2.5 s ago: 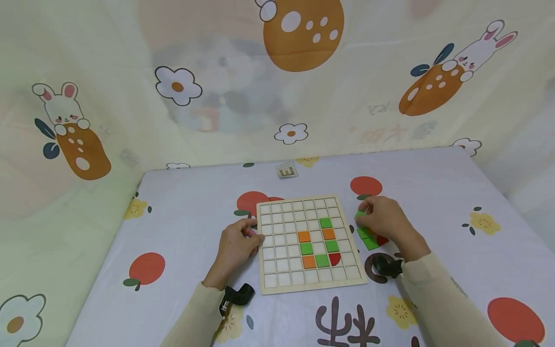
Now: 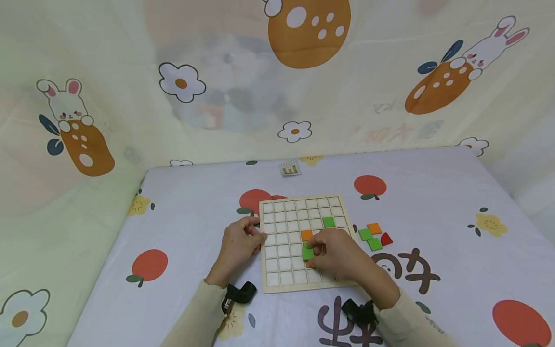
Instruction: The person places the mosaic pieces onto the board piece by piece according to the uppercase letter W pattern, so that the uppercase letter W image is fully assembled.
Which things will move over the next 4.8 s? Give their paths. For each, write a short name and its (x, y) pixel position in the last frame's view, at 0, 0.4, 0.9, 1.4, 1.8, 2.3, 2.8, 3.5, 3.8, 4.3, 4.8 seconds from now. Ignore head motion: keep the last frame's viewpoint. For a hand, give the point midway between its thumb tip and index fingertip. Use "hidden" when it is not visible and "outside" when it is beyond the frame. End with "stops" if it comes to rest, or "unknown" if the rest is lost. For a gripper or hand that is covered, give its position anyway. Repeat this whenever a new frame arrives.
green square tile: (309, 254) (301, 258) (298, 261) stops
right hand: (315, 254) (310, 257) (309, 259) (309, 261) (308, 261) (308, 261) (309, 261) (318, 247) (338, 235) (369, 226) (380, 227)

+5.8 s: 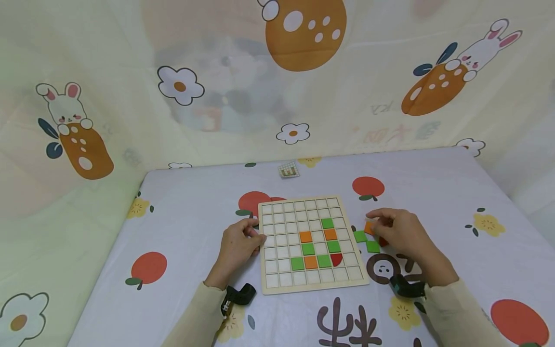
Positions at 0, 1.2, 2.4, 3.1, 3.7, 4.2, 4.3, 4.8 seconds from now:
orange square tile: (369, 227) (358, 227) (296, 233) (285, 238) stops
right hand: (375, 222) (365, 228) (307, 234) (296, 237) stops

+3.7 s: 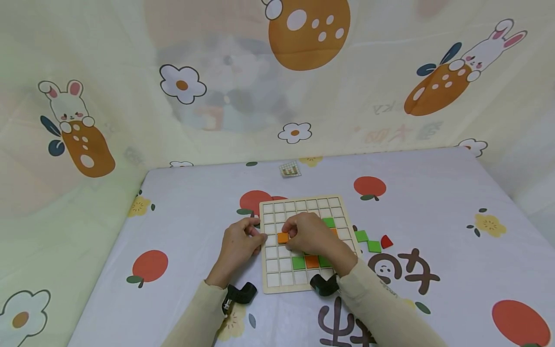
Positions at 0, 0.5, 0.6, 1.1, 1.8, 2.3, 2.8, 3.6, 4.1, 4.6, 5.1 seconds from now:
green square tile: (362, 236) (362, 236) (362, 236) (362, 236) (362, 236) (362, 236) (362, 236) (361, 237) (357, 235) (354, 232) (329, 226)
right hand: (294, 238) (294, 238) (294, 238) (294, 238) (302, 229) (346, 222) (363, 231) (367, 234) (362, 233) (361, 233) (338, 227)

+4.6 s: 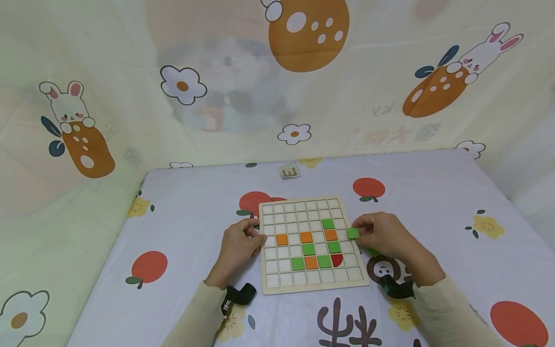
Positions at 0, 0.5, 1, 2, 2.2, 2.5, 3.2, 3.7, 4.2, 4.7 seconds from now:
green square tile: (353, 233) (328, 227) (306, 226) (284, 225) (283, 226) stops
right hand: (360, 234) (337, 228) (316, 226) (294, 224) (293, 224) (291, 225) (290, 226) (290, 226) (291, 225) (300, 218)

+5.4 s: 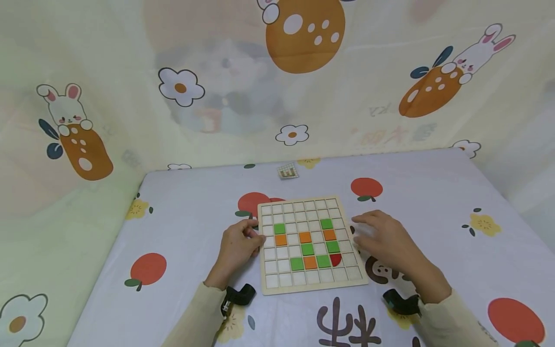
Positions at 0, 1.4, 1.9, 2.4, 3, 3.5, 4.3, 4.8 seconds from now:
green square tile: hidden (364, 246) (360, 239) (362, 242) (347, 238) (309, 242) (287, 248) (283, 251)
right hand: (360, 227) (368, 244) (363, 235) (367, 241) (354, 239) (319, 242) (298, 247) (293, 250)

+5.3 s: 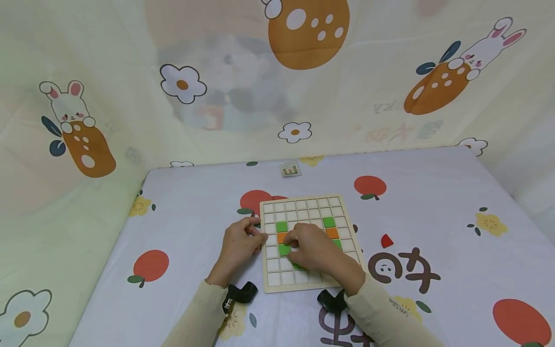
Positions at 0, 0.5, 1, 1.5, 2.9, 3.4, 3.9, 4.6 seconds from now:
red quarter-circle tile: (387, 241) (387, 241) (387, 241) (387, 241) (382, 244) (378, 247) (370, 246) (362, 249)
right hand: (295, 249) (295, 248) (296, 246) (332, 237) (385, 245) (384, 248) (377, 245) (369, 245)

